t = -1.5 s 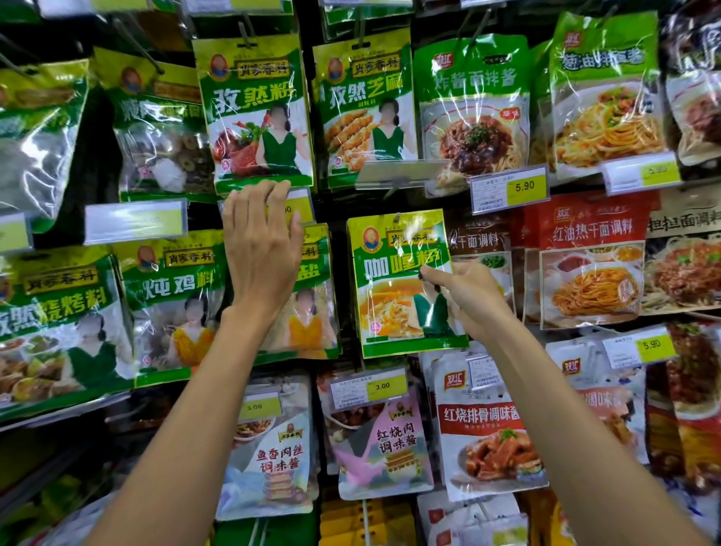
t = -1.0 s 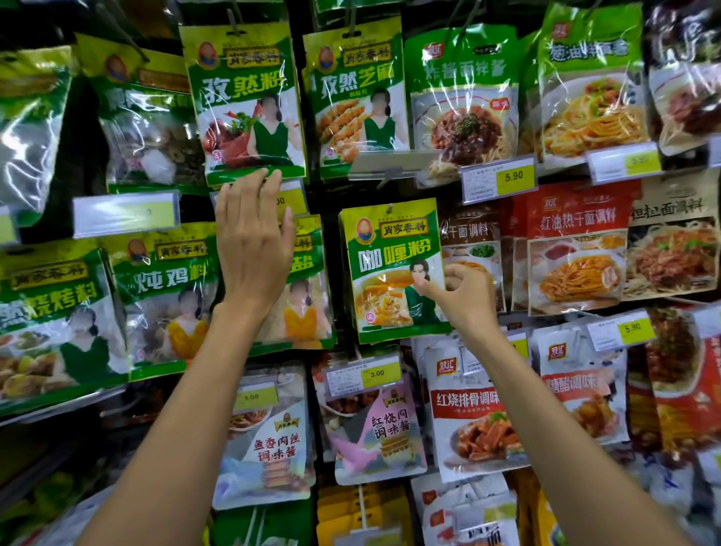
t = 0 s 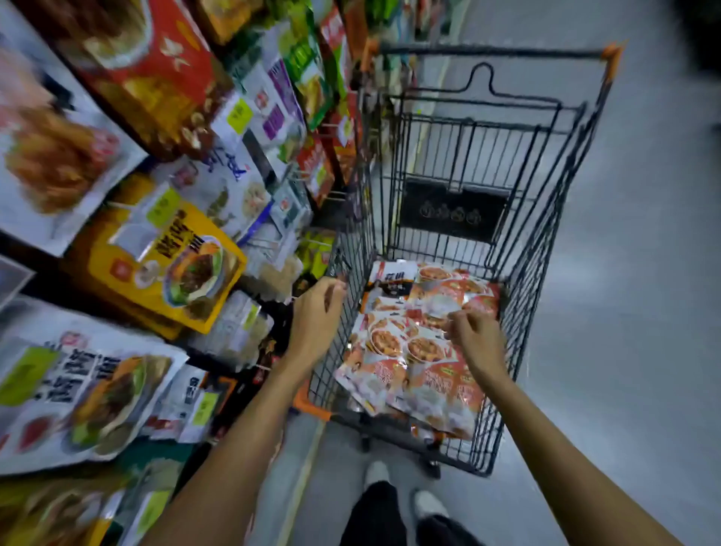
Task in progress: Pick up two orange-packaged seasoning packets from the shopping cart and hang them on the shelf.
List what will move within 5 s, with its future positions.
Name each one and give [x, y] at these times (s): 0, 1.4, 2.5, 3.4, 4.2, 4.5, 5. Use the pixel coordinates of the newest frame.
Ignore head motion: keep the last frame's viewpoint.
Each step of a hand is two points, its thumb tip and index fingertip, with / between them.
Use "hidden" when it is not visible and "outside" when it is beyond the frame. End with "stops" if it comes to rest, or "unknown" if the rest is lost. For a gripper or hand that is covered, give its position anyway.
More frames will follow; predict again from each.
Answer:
orange mapo tofu seasoning packet: [433, 371] [425, 371] [448, 281] [25, 275] hidden hidden hidden
orange mapo tofu seasoning packet: [380, 358] [376, 367] [356, 306] outside hidden hidden hidden
left hand: [337, 286]/[342, 291] [378, 366]/[374, 355] [359, 314]/[352, 309] outside unknown
right hand: [456, 314]/[444, 329] [428, 377]/[432, 385] [448, 305]/[447, 310] [115, 280]/[135, 309] unknown

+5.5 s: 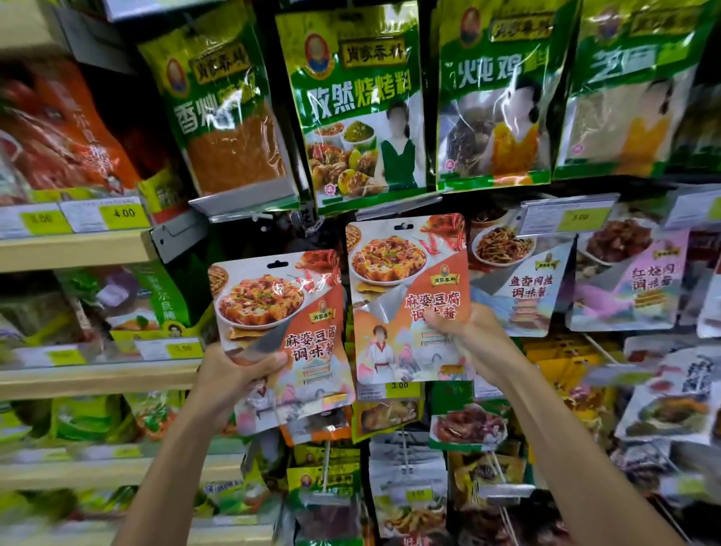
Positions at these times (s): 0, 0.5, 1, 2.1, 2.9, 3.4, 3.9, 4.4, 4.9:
orange mapo tofu seasoning packet: [409, 301] [404, 282] [403, 274] hidden hidden hidden hidden hidden hidden
orange mapo tofu seasoning packet: [282, 341] [293, 328] [314, 332] [408, 296] [398, 275] [396, 271] [413, 269] hidden hidden
left hand: [286, 361]/[284, 352] [299, 345]/[294, 336] [316, 352]/[311, 343] [413, 315]/[403, 310] [397, 288]/[391, 295] [376, 304]/[358, 296] [562, 473]/[576, 483] outside outside
right hand: [421, 313]/[419, 306] [411, 293]/[414, 288] [410, 282]/[413, 284] [547, 216]/[554, 190] [546, 217]/[554, 188] [563, 238]/[575, 207] outside outside outside

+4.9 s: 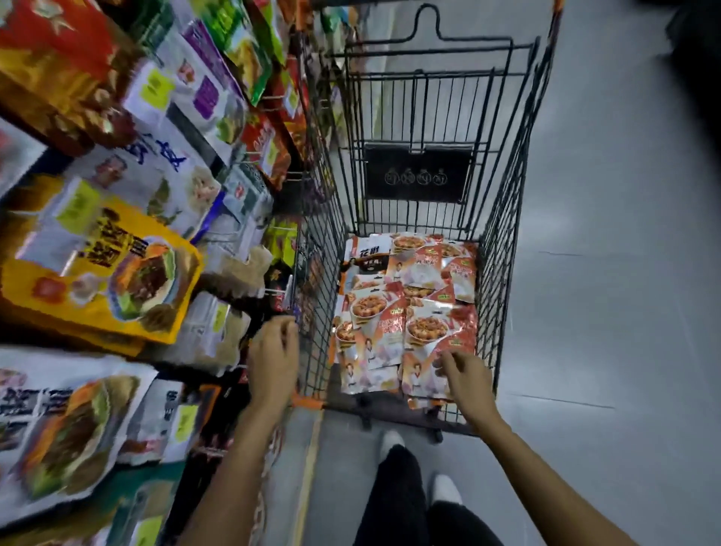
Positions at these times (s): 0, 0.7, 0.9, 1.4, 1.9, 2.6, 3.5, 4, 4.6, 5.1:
orange mapo tofu seasoning packet: [375, 324] [376, 321] [367, 331] [358, 355] [357, 345] [373, 316] [358, 321] [354, 321] [271, 285] outside
orange mapo tofu seasoning packet: [437, 351] [437, 351] [437, 351] [437, 351] [437, 351] [437, 351] [437, 348] [435, 348] [405, 260] [193, 318]
left hand: [290, 323]/[293, 320] [297, 287]/[300, 292] [297, 287]/[303, 293] [297, 288]/[301, 291] [297, 289]/[296, 289] [366, 313]/[364, 321] [348, 321]/[345, 326] [355, 321]/[336, 331] [277, 294]/[262, 315] outside
right hand: [443, 351]/[434, 366] [391, 311]/[403, 303] [382, 315]/[393, 298] [367, 352]/[372, 348] [366, 352]/[366, 353] [399, 320]/[395, 323] [425, 358]/[464, 362] [426, 356]/[435, 355] [406, 270]/[415, 268] [212, 360]/[220, 318]

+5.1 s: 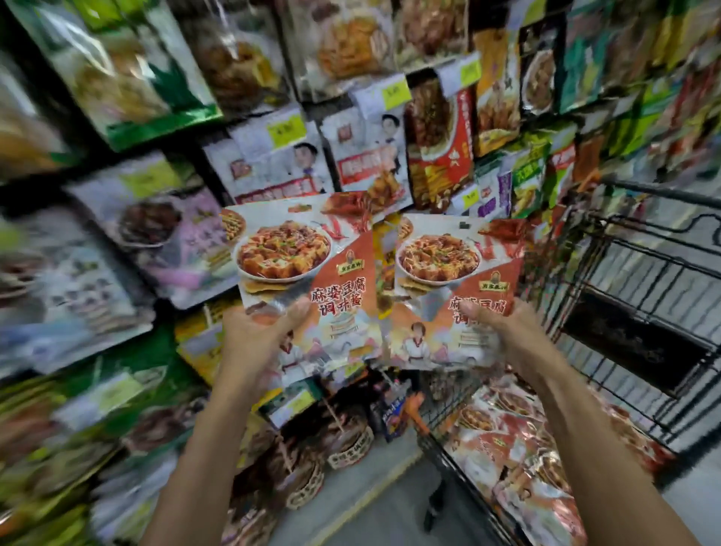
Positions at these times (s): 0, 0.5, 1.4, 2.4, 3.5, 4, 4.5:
orange mapo tofu seasoning packet: [306, 287] outside outside outside outside hidden hidden
orange mapo tofu seasoning packet: [453, 293] [200, 301] outside outside outside outside outside
left hand: [306, 298]/[290, 313] outside outside outside outside outside outside
right hand: [459, 306]/[463, 299] [196, 319]/[209, 306] outside outside/[29, 366] outside outside outside

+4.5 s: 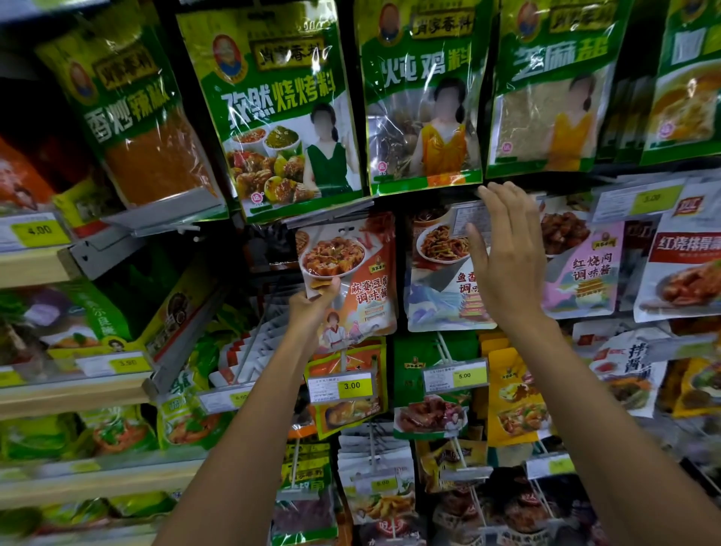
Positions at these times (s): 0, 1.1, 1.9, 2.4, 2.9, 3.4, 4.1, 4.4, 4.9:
orange mapo tofu seasoning packet: [347, 281] [362, 277] stops
left hand: [340, 281]/[338, 292] [533, 456]/[551, 471] outside outside outside outside outside outside outside
right hand: [476, 219]/[489, 189] [676, 536]/[650, 538] outside outside outside outside outside outside outside

